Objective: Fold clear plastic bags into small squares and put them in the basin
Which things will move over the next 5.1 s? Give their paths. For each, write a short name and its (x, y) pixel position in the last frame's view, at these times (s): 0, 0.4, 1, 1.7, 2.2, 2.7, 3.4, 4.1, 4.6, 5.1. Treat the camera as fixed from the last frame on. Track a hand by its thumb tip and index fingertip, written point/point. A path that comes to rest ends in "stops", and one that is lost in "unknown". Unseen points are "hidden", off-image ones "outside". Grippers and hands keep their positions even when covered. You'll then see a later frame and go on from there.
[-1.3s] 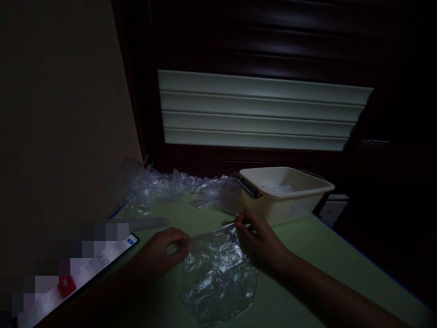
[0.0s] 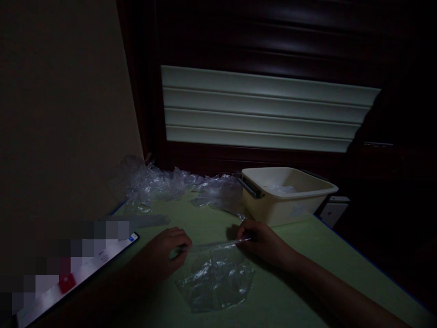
clear plastic bag: (216, 276) (213, 279) (204, 283) (211, 276) (213, 276) (215, 259) (214, 267) (201, 274) (202, 271) (201, 270)
left hand: (183, 250)/(187, 255) (186, 253)/(190, 262) (186, 266)/(194, 271) (175, 271)/(187, 286) (179, 262)/(191, 273) (192, 249)/(190, 220) (191, 265)/(190, 258) (180, 269)/(191, 276) (173, 304)/(202, 284) (176, 312)/(200, 280)
right hand: (240, 245)/(238, 243) (242, 244)/(227, 228) outside/(205, 272) (237, 306)/(224, 253) (237, 258)/(235, 248) (239, 244)/(243, 249) (236, 258)/(228, 244) (221, 308)/(210, 256) outside/(208, 269) outside/(204, 264)

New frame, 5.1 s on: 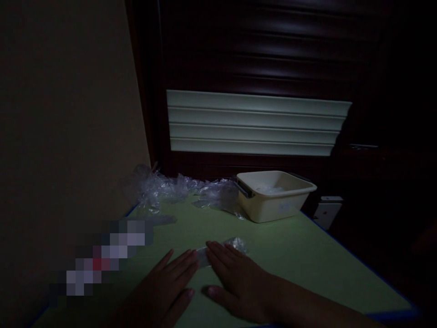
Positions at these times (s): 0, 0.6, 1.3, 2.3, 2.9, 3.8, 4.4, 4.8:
clear plastic bag: (205, 255) (210, 244) (216, 243) (215, 237) (215, 245) (219, 246) stops
left hand: (186, 287)/(205, 262) (198, 286)/(208, 271) (191, 261)/(215, 254) (206, 251)/(210, 258) (203, 257)/(214, 243) (207, 258)/(218, 257) (199, 263)/(218, 252) (203, 253)/(212, 255)
right hand: (209, 293)/(207, 252) (226, 261)/(213, 252) (227, 256)/(221, 256) (223, 251)/(224, 258) (224, 256)/(226, 250) (227, 259)/(222, 256) (227, 254)/(224, 260) (223, 263)/(222, 251)

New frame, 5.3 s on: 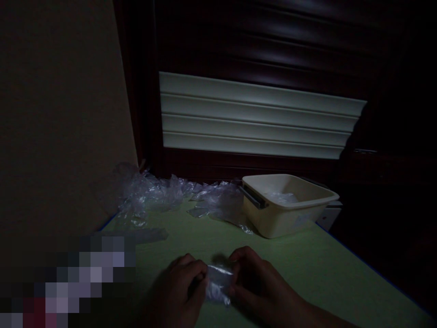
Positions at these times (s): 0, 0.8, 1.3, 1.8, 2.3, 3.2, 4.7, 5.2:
clear plastic bag: (218, 283) (216, 281) (223, 291) (223, 277) (220, 282) (290, 183) (276, 201) (275, 202)
left hand: (201, 279)/(207, 288) (210, 287)/(208, 296) (208, 295)/(213, 300) (211, 292)/(218, 285) (213, 289)/(207, 292) (228, 231)/(235, 237) (262, 215)/(268, 208) (263, 213)/(270, 207)
right hand: (230, 290)/(229, 272) (231, 296)/(225, 300) (234, 291)/(223, 280) (229, 280)/(238, 280) (228, 298)/(227, 274) (296, 182)/(292, 187) (281, 193)/(278, 192) (279, 200)/(276, 197)

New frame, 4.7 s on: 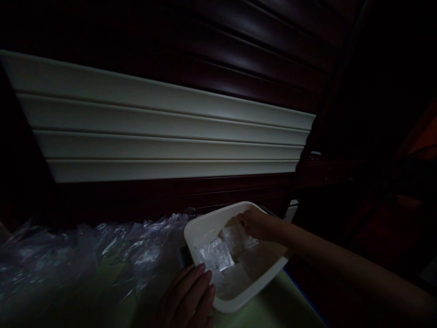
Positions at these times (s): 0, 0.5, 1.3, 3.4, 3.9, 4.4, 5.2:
clear plastic bag: (236, 240) (235, 239) (235, 271) hidden hidden hidden hidden
clear plastic bag: hidden hidden (119, 291) outside outside outside outside
left hand: (203, 311)/(214, 291) (204, 309)/(215, 292) outside unknown
right hand: (241, 228)/(238, 224) (239, 235)/(237, 228) (103, 293)/(107, 286) outside/(155, 320) outside outside outside

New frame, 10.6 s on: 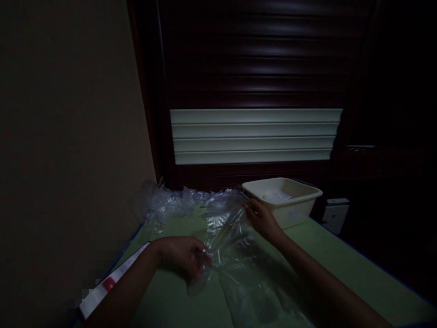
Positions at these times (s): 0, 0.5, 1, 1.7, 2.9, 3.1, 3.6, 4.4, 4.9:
clear plastic bag: (236, 260) (224, 244) (235, 236) (215, 254) (228, 253) (227, 253) (226, 245) (223, 250) (222, 250)
right hand: (243, 205)/(244, 211) (229, 195)/(232, 199) (230, 183)/(242, 192) (222, 226)/(218, 213) (238, 250)/(232, 240) (240, 251)/(234, 238) (219, 314)/(210, 286) (220, 258)/(222, 264) (233, 255)/(219, 251)

